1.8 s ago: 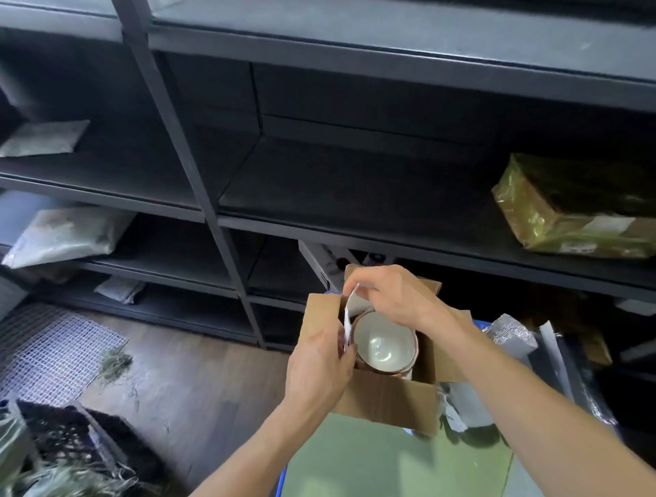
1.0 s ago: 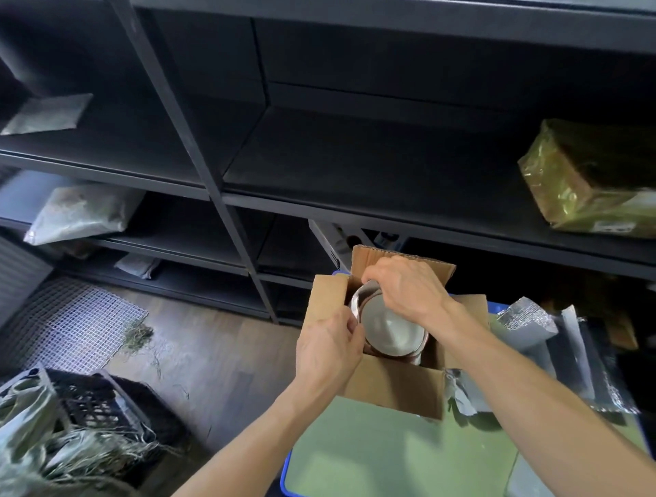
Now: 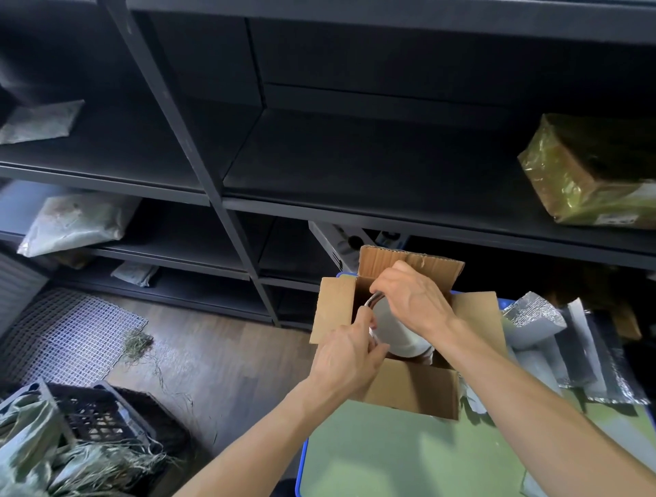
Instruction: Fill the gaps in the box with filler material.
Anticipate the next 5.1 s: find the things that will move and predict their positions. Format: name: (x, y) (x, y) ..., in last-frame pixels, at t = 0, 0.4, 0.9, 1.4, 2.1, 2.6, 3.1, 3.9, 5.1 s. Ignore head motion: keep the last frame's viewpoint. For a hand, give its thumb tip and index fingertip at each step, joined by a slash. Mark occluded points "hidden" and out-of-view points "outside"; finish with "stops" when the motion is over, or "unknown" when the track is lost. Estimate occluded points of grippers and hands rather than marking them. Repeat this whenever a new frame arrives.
white bubble wrap sheet: (371, 305) (362, 308) (367, 317) (366, 321) hidden hidden hidden hidden hidden
white bubble wrap sheet: hidden hidden hidden hidden hidden (572, 474) (572, 474) (616, 474) (426, 342)
left hand: (384, 340)/(374, 324) (355, 311)/(346, 301) (370, 323)/(351, 337) (369, 336)/(352, 350) (439, 358)/(427, 368) (636, 490)/(626, 474) outside/(571, 459) (608, 464)/(592, 400) (400, 357)/(423, 332)
right hand: (393, 292)/(375, 289) (376, 296)/(363, 286) (384, 301)/(370, 307) (389, 314)/(362, 296) (483, 372)/(466, 349) outside/(655, 478) outside outside (461, 326)/(450, 325)

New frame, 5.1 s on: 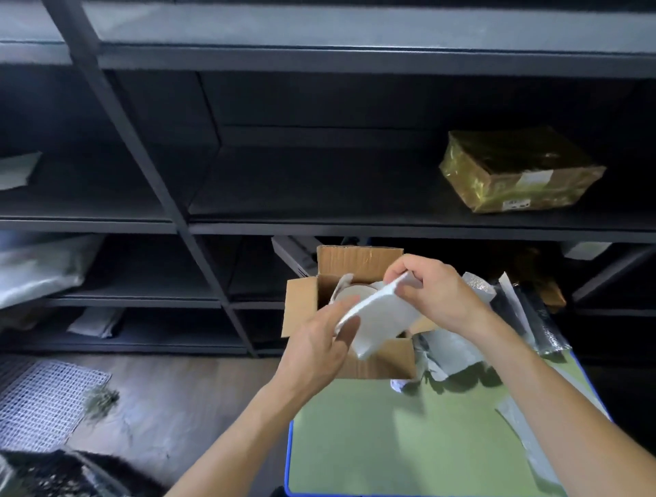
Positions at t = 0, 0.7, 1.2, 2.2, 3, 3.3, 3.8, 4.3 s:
white bubble wrap sheet: (379, 315) (331, 286) (328, 302) (336, 295) (334, 315) (330, 307) (327, 294) (328, 300)
left hand: (354, 318)/(368, 295) (328, 309)/(323, 286) (335, 316)/(328, 301) (330, 320)/(325, 304) (340, 315)/(326, 315) (334, 311)/(322, 312) (326, 310)/(325, 311) (397, 328)/(397, 335)
right hand: (397, 286)/(388, 286) (330, 255)/(316, 262) (327, 266)/(313, 278) (345, 258)/(324, 270) (340, 291)/(319, 299) (341, 286)/(321, 290) (356, 287)/(337, 288) (459, 314)/(446, 313)

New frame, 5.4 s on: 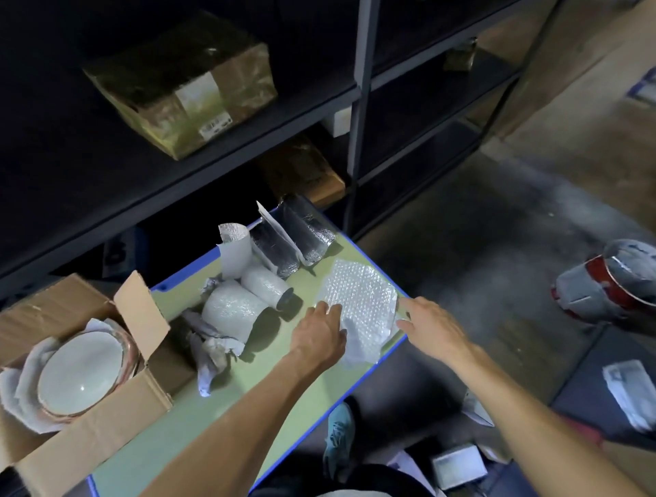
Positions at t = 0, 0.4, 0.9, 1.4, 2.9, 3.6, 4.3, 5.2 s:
white bubble wrap sheet: (359, 305) (359, 305) (355, 300) (331, 288) (70, 350) (85, 355) (69, 336) (93, 343)
left hand: (343, 327)/(338, 304) (349, 336)/(345, 315) (335, 321)/(326, 292) (295, 284)/(271, 253) (50, 351)/(49, 325) (48, 322)/(71, 311) (42, 319)/(58, 318) (70, 323)/(75, 300)
right hand: (400, 321)/(400, 308) (383, 309)/(395, 282) (387, 286)/(389, 284) (361, 265)/(373, 270) (61, 320)/(53, 345) (52, 324)/(39, 341) (37, 323)/outside (110, 344)/(96, 344)

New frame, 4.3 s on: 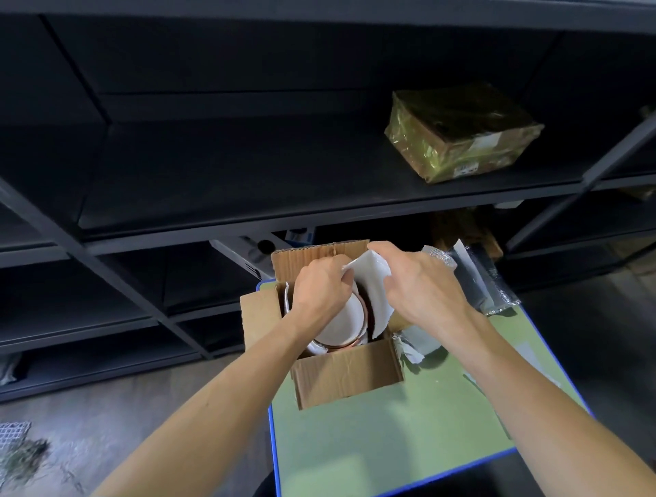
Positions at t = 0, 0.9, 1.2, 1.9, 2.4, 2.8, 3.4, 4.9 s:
white bubble wrap sheet: (374, 287) (374, 299) (372, 298) (375, 300) (368, 288) (366, 284) (364, 297) (369, 308)
left hand: (347, 264)/(346, 267) (357, 275)/(364, 260) (355, 272)/(361, 270) (357, 269)/(367, 259) (391, 337)/(373, 350) (390, 325)/(372, 321) (343, 297)/(344, 277) (358, 286)/(367, 281)
right hand: (394, 271)/(373, 238) (397, 308)/(394, 304) (383, 299)/(389, 302) (396, 289)/(398, 293) (398, 287)/(395, 289) (397, 301)/(397, 298) (381, 306)/(388, 316) (381, 314)/(382, 319)

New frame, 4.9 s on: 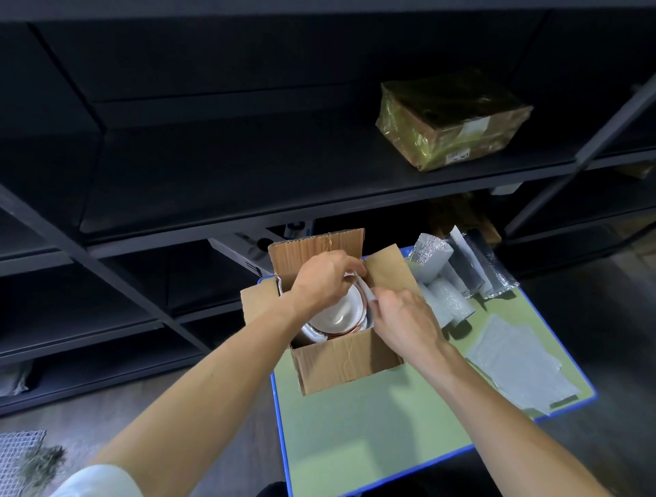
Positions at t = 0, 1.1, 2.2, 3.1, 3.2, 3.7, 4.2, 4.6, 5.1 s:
white bubble wrap sheet: hidden (525, 362) (525, 362) (525, 334) (524, 323) (499, 298) (444, 280) (428, 284) (391, 270)
left hand: (355, 274)/(364, 269) (400, 317)/(394, 324) (497, 368)/(488, 338) (486, 333)/(495, 335) (482, 328)/(490, 327) (446, 295)/(448, 287) (367, 284)/(374, 274) (363, 287)/(373, 288) (351, 290)/(363, 292)
right hand: (378, 299)/(379, 304) (418, 313)/(407, 310) (556, 378)/(570, 356) (548, 348)/(555, 334) (550, 339)/(549, 339) (532, 306)/(537, 316) (488, 278)/(503, 287) (478, 278)/(487, 285) (439, 261)/(428, 270)

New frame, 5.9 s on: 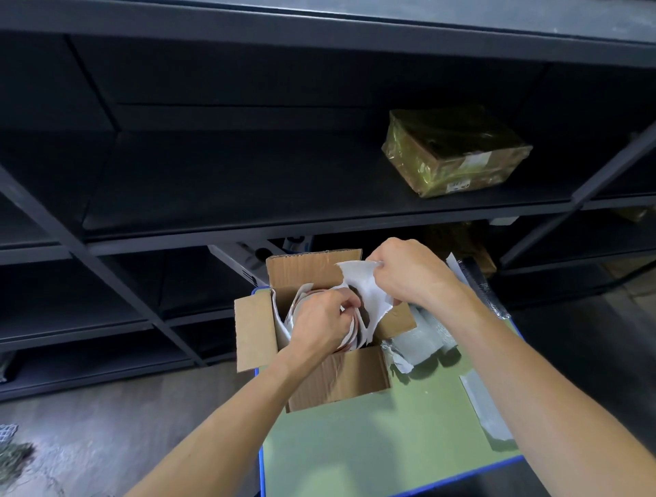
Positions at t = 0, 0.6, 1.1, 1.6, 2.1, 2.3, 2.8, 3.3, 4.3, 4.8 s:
white bubble wrap sheet: (370, 290) (368, 293) (363, 305) (361, 306) (359, 312) (361, 318) (355, 314) (355, 304) (364, 319) (364, 309)
left hand: (348, 303)/(357, 301) (349, 302)/(358, 299) (348, 304)/(359, 300) (345, 306)/(355, 304) (349, 306)/(358, 302) (354, 312)/(364, 304) (344, 312)/(355, 298) (293, 315)/(293, 310) (326, 332)/(328, 328) (366, 322)/(357, 322)
right hand: (400, 275)/(389, 284) (394, 274)/(383, 280) (385, 291)/(374, 283) (374, 292)/(373, 293) (373, 306)/(368, 303) (369, 309)/(363, 306) (360, 312)/(371, 322) (366, 313)/(371, 322) (389, 327)/(375, 327) (379, 334)/(366, 335)

